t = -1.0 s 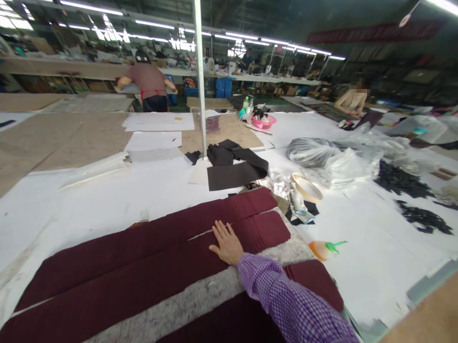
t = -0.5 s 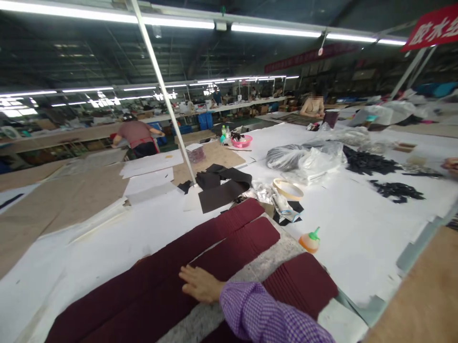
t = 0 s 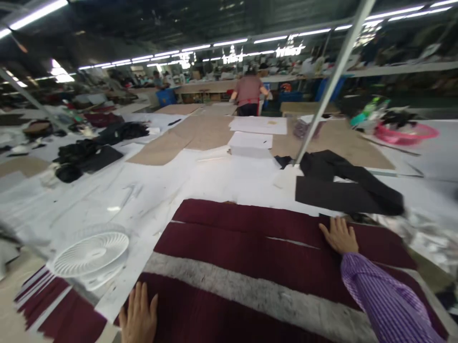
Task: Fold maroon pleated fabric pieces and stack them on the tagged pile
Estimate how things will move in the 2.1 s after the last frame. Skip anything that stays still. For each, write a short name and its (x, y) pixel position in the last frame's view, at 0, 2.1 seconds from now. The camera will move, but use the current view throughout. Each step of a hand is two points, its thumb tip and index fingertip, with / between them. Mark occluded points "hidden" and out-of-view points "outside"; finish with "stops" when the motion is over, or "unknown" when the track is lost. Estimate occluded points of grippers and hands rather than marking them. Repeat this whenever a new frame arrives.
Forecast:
right hand: (322, 225)/(331, 217) outside

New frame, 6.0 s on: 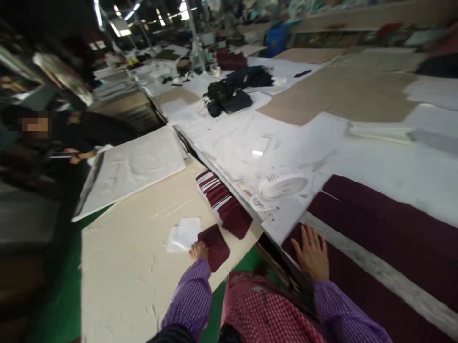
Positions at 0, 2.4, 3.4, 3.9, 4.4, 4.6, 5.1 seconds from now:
small stack of maroon fabric pieces: (213, 247) outside outside outside outside stops

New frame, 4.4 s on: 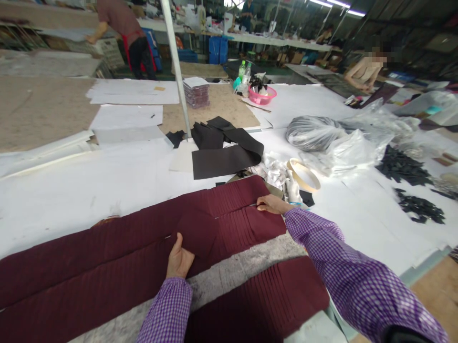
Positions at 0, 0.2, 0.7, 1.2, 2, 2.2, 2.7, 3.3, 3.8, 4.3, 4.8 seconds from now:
small stack of maroon fabric pieces: (197, 232) (197, 232) (197, 232) (199, 234) (197, 230) (201, 236) (195, 233) (196, 233) (201, 231) (212, 226) (279, 221)
small maroon fabric piece: hidden hidden hidden hidden hidden hidden (275, 228) (270, 221) (269, 220) (269, 220) hidden
right hand: (259, 208)/(258, 208) (259, 207)/(259, 207) (258, 209)/(257, 208) (248, 208)/(244, 202) (197, 221)/(200, 220) (212, 222)/(213, 224) (268, 212)/(267, 216) (261, 208)/(258, 205) (230, 214)/(229, 205) unknown

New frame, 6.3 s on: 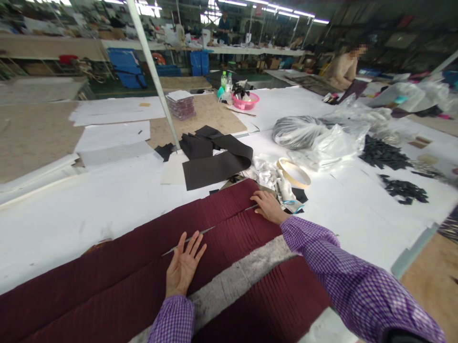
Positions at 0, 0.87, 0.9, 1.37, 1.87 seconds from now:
left hand: (176, 246)/(184, 232) (177, 247)/(187, 235) (179, 247)/(190, 236) (240, 241)/(239, 230) (256, 233)/(257, 219)
right hand: (256, 210)/(251, 201) (234, 238)/(237, 218) (234, 239)/(236, 219) (254, 222)/(249, 209) (259, 216)/(267, 205)

